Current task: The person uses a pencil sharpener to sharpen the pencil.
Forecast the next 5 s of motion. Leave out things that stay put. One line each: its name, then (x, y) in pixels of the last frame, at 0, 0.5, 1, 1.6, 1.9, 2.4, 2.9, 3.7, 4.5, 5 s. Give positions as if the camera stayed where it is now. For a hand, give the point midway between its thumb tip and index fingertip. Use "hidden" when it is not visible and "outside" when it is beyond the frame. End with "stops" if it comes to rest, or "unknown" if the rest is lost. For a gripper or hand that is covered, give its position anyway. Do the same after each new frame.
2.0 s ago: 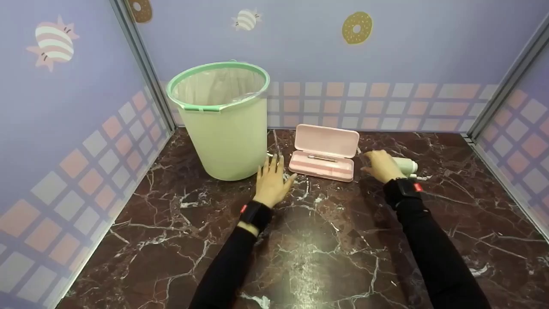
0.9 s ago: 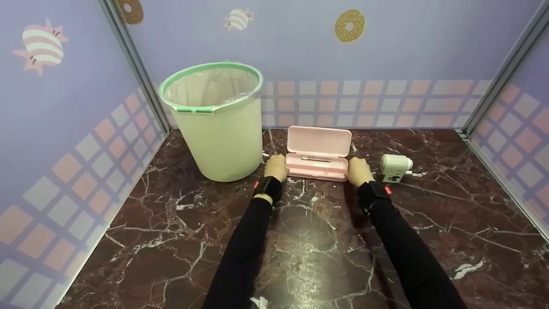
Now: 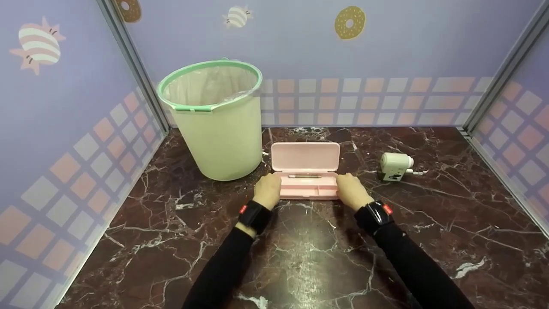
yellow pencil: (305, 176) (305, 176) (305, 176) (303, 184) (305, 184) (306, 186) (306, 187) (293, 174) stops
left hand: (273, 181) (266, 191) (269, 186) (289, 181) (289, 181) (292, 181) (290, 182) (281, 176) stops
right hand: (337, 185) (336, 196) (335, 195) (335, 196) (335, 195) (335, 196) (335, 196) (335, 196) (347, 179) (383, 158)

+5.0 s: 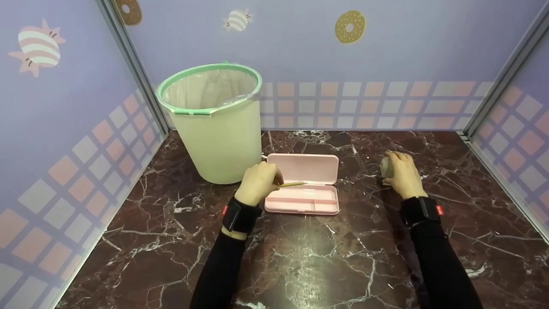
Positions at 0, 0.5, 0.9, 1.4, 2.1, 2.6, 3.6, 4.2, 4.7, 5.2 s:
yellow pencil: (288, 185) (288, 184) (287, 184) (287, 184) (290, 186) (314, 192) (339, 191) (344, 190) (346, 190) (350, 190)
pale green hand-crank pencil sharpener: (394, 170) (393, 170) (390, 173) (384, 183) (365, 195) stops
left hand: (278, 183) (278, 183) (277, 184) (276, 184) (279, 186) (303, 188) (324, 187) (330, 185) (332, 186) (336, 189)
right hand: (383, 163) (386, 161) (386, 165) (379, 174) (362, 186) stops

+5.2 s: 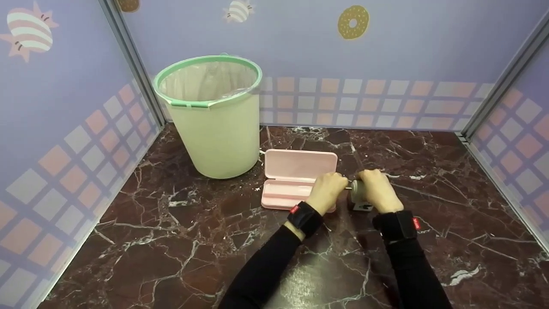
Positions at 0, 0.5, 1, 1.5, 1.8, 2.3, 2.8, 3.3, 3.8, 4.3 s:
left hand: (334, 187) (338, 184) (360, 184) (370, 186) stops
right hand: (358, 183) (356, 184) (381, 189) (376, 196) (378, 201) (387, 209) (388, 201) (388, 190) (386, 175) (380, 175)

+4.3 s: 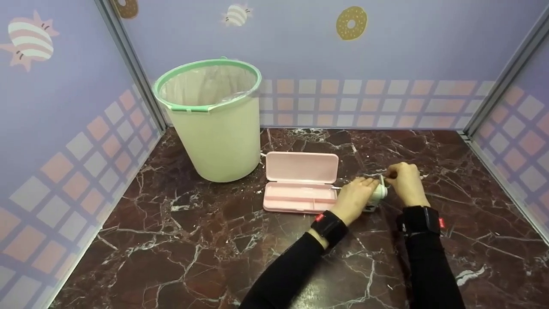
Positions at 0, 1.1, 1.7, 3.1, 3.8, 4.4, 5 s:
right hand: (381, 176) (382, 207) (387, 208) (387, 179) (385, 171) (379, 181) (380, 203)

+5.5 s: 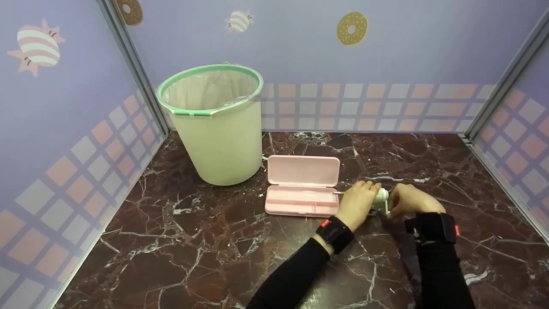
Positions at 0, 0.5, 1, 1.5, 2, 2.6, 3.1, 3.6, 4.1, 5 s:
right hand: (388, 213) (388, 212) (389, 209) (391, 197) (390, 189) (389, 180) (387, 175) (388, 176) (386, 175) (380, 191)

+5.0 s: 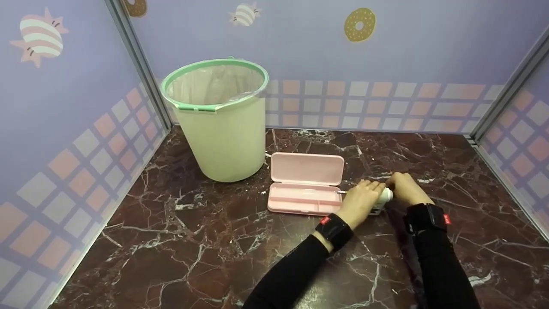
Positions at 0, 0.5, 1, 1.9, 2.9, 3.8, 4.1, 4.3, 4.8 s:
right hand: (384, 191) (386, 208) (390, 213) (395, 210) (395, 191) (390, 174) unknown

